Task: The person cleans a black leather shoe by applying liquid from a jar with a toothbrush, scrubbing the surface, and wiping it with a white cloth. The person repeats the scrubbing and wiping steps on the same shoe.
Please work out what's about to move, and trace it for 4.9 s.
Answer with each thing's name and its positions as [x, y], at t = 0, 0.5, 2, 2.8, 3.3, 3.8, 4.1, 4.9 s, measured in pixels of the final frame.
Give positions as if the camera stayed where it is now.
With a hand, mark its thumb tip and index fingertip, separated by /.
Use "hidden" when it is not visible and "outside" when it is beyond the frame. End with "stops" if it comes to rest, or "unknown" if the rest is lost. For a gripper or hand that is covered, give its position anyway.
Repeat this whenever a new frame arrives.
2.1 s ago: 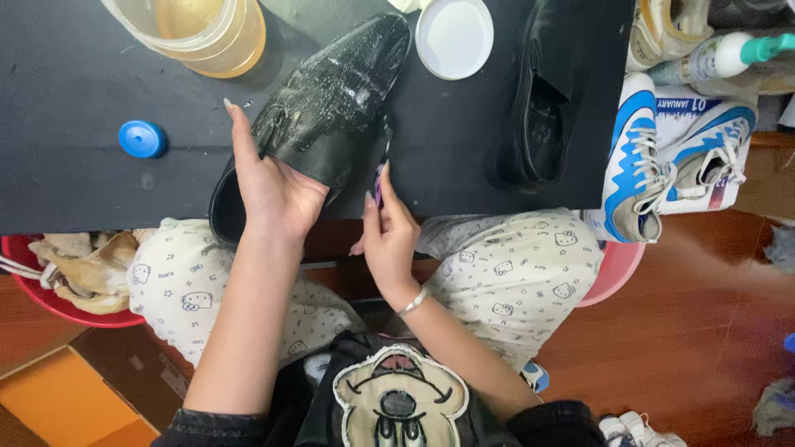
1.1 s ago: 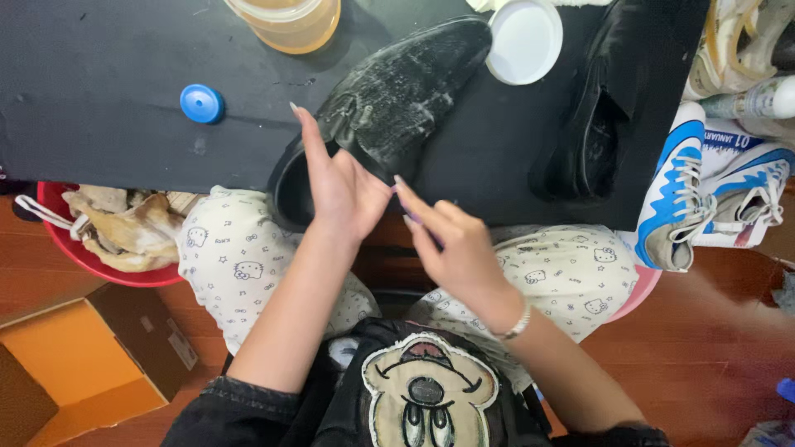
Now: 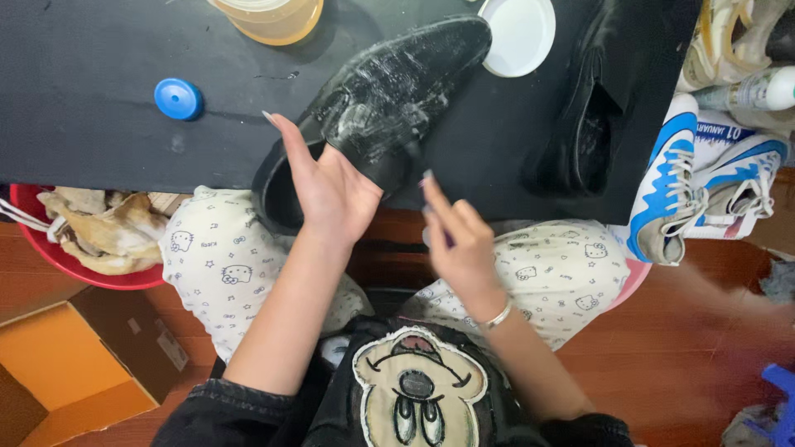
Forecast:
black leather shoe: [373, 114] [377, 105] [390, 144] [399, 163] [392, 134] [386, 104] [386, 97] [382, 124]
purple toothbrush: [425, 184] [428, 195] [395, 156] [424, 156] [520, 126] [457, 202] [521, 141] [457, 126]
left hand: [270, 118]/[375, 96] [265, 97]/[369, 77] [343, 210]/[401, 160] [380, 236]/[424, 186] [305, 148]/[391, 130] [276, 86]/[383, 80] [284, 86]/[383, 80] [304, 124]/[386, 111]
right hand: [428, 214]/[424, 180] [424, 214]/[428, 182] [431, 197]/[407, 158] [467, 204]/[450, 161] [500, 169]/[509, 132] [446, 224]/[455, 191] [483, 182]/[509, 147] outside

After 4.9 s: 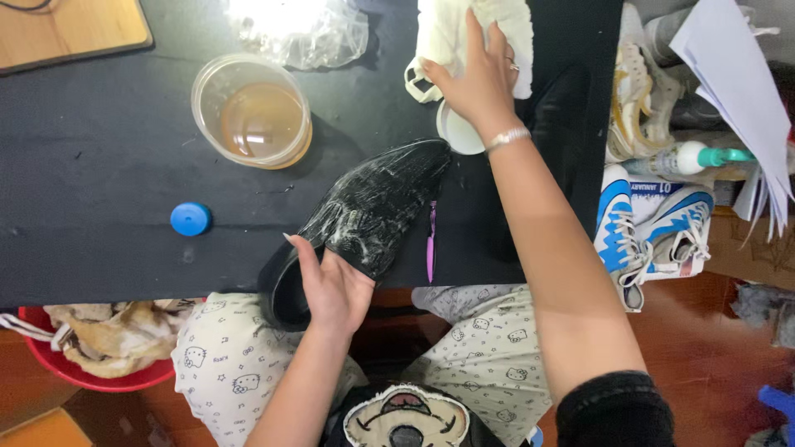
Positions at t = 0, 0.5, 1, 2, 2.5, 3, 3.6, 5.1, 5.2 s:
black leather shoe: [356, 221] [350, 227] [357, 212] [363, 225] [362, 210] [358, 213] [347, 234] [351, 211] [340, 230]
white cloth: [472, 43] [581, 34] [319, 230] [367, 212] [437, 121] [540, 206] [436, 186] [323, 265] [362, 211]
left hand: [289, 236]/[359, 206] [287, 243]/[355, 210] [263, 259]/[349, 213] [284, 264]/[362, 223] [272, 234]/[355, 211] [335, 298]/[333, 260] [311, 292]/[290, 299] [304, 262]/[284, 288] [304, 264]/[286, 291]
right hand: [432, 66]/[468, 23] [676, 27]/outside [339, 256]/[321, 222] [367, 232]/[349, 203] [443, 111]/[439, 86] [586, 146]/[578, 111] [465, 128]/[466, 102] [370, 244]/[363, 233] [409, 184]/[405, 166]

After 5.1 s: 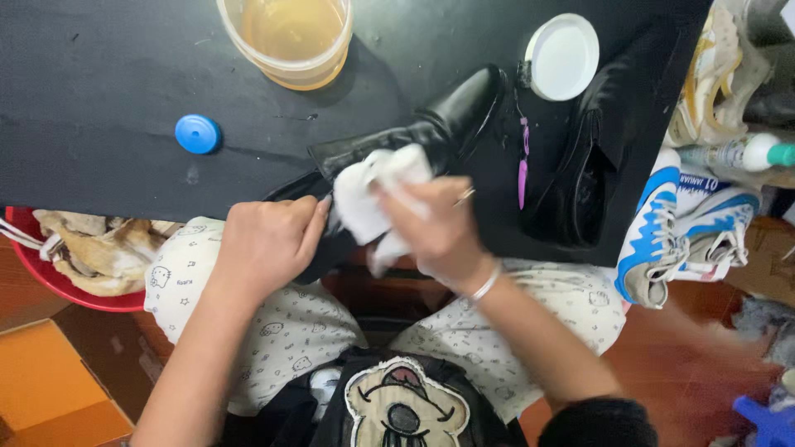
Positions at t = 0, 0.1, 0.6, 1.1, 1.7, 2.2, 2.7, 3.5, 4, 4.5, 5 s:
black leather shoe: [385, 155] [369, 174] [382, 159] [384, 177] [380, 169] [390, 181] [396, 216] [417, 227] [447, 214] [384, 222] [370, 211]
white cloth: [383, 196] [455, 126] [394, 194] [491, 110] [417, 199] [394, 207] [423, 152] [406, 161] [564, 97] [425, 178] [401, 142]
left hand: [326, 203]/[301, 227] [326, 205]/[302, 231] [330, 205]/[303, 231] [341, 217]/[313, 241] [375, 262]/[359, 272] [377, 274]/[371, 278] [388, 283]/[380, 284] [411, 267]/[409, 264] [403, 273]/[397, 276] [386, 286]/[380, 284] [340, 278]/[314, 215]
right hand: [401, 194]/[397, 181] [455, 134]/[456, 113] [419, 193]/[407, 177] [487, 109]/[492, 100] [423, 206]/[428, 213] [402, 215]/[390, 198] [417, 170]/[416, 144] [400, 189]/[407, 168] [591, 92]/[593, 76] [436, 198]/[441, 164] [439, 165]/[417, 110]

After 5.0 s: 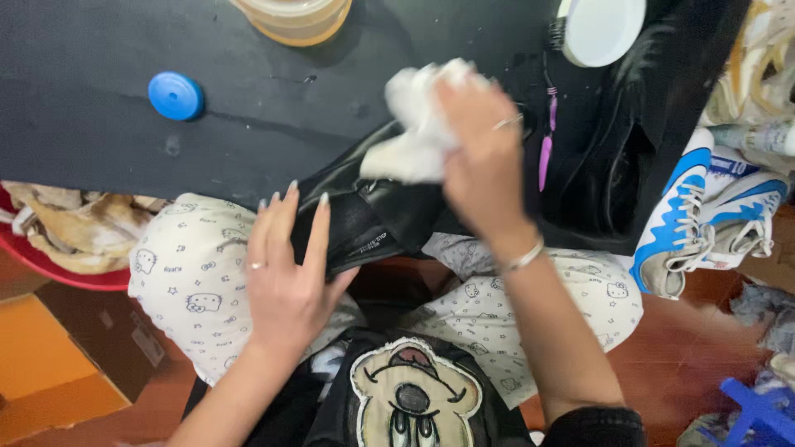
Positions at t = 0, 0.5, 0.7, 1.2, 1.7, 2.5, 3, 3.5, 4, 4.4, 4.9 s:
black leather shoe: [385, 199] [399, 174] [378, 190] [395, 176] [399, 184] [397, 204] [407, 176] [418, 164] [414, 136] [439, 153] [424, 144]
white cloth: [422, 122] [387, 203] [410, 168] [387, 232] [493, 152] [420, 161] [414, 202] [406, 237] [421, 222] [539, 201] [492, 183]
left hand: [351, 269]/[325, 202] [347, 273]/[328, 201] [349, 272]/[328, 200] [346, 276]/[330, 197] [349, 258]/[336, 173] [358, 176]/[353, 112] [347, 170]/[353, 140] [350, 161]/[353, 150] [352, 162]/[346, 159] [369, 173]/[370, 166] [360, 175]/[370, 159]
right hand: [462, 149]/[442, 86] [433, 214]/[391, 200] [430, 187]/[400, 162] [414, 234]/[391, 216] [516, 185]/[492, 137] [438, 188]/[422, 151] [439, 228]/[420, 198] [399, 246]/[412, 225] [420, 228]/[428, 208] [514, 224]/[518, 211] [518, 197]/[515, 156]

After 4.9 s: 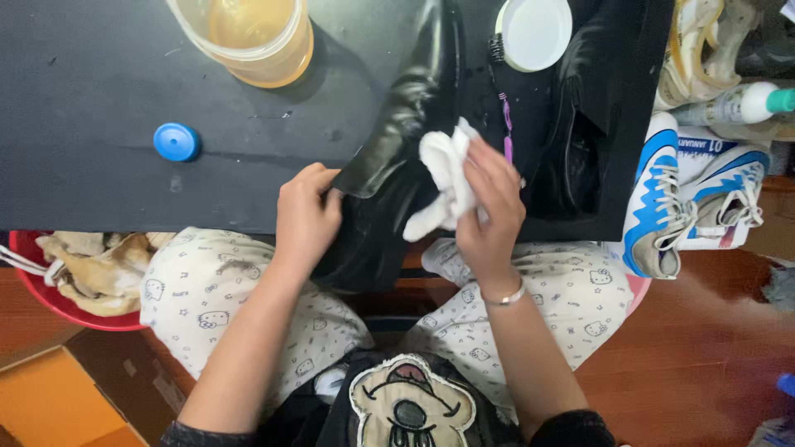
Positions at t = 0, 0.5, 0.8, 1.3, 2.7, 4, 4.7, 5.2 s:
black leather shoe: [391, 155] [389, 150] [382, 160] [368, 150] [338, 137] [339, 145] [333, 147] [341, 146]
purple toothbrush: [504, 112] [504, 112] [504, 112] [504, 112] [446, 181] [355, 190] [367, 204] [349, 194]
white cloth: [447, 178] [407, 18] [434, 128] [474, 162] [478, 153] stops
left hand: [337, 188]/[344, 174] [339, 192]/[352, 168] [331, 185]/[342, 166] [321, 197]/[326, 204] [296, 146]/[295, 173] [252, 131]/[319, 145] [254, 122]/[324, 157] [251, 117]/[330, 161]
right hand: [474, 188]/[460, 150] [464, 31]/[431, 14] [461, 162]/[431, 145] [498, 122]/[502, 104] [445, 188]/[449, 138] [408, 201]/[363, 195] [421, 209]/[382, 207] [419, 190]/[368, 181]

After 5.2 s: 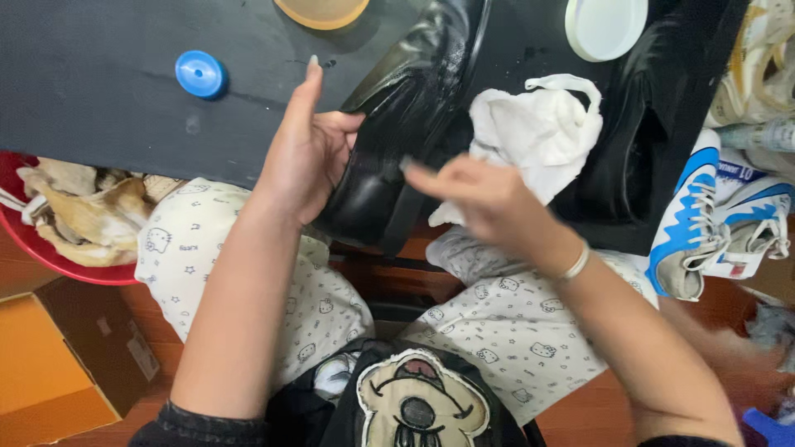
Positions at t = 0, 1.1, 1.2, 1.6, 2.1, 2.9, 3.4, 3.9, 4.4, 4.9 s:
black leather shoe: [400, 118] [404, 122] [414, 119] [441, 123] [447, 117] [417, 124] [420, 126] [412, 136] [421, 128] [412, 110]
purple toothbrush: [410, 168] [480, 212] [469, 253] [460, 236] [489, 226] [572, 53] stops
white cloth: [532, 143] [532, 143] [532, 143] [532, 143] [532, 143] [530, 144] [610, 108] [455, 86] [491, 230] [410, 157]
left hand: [314, 72]/[384, 133] [364, 113]/[400, 122] [375, 118]/[407, 119] [411, 131]/[428, 131] [412, 125]/[424, 132] [374, 117]/[404, 135] [384, 117]/[396, 149] [307, 102]/[414, 125] [304, 106]/[404, 122] [299, 99]/[421, 122]
right hand: [474, 174]/[427, 157] [492, 243]/[476, 203] [469, 260]/[473, 220] [464, 257]/[459, 225] [475, 248]/[478, 223] [546, 118]/[574, 76] [594, 119]/[631, 91] [449, 142]/[415, 93] [527, 226]/[511, 213] [426, 210]/[402, 173]

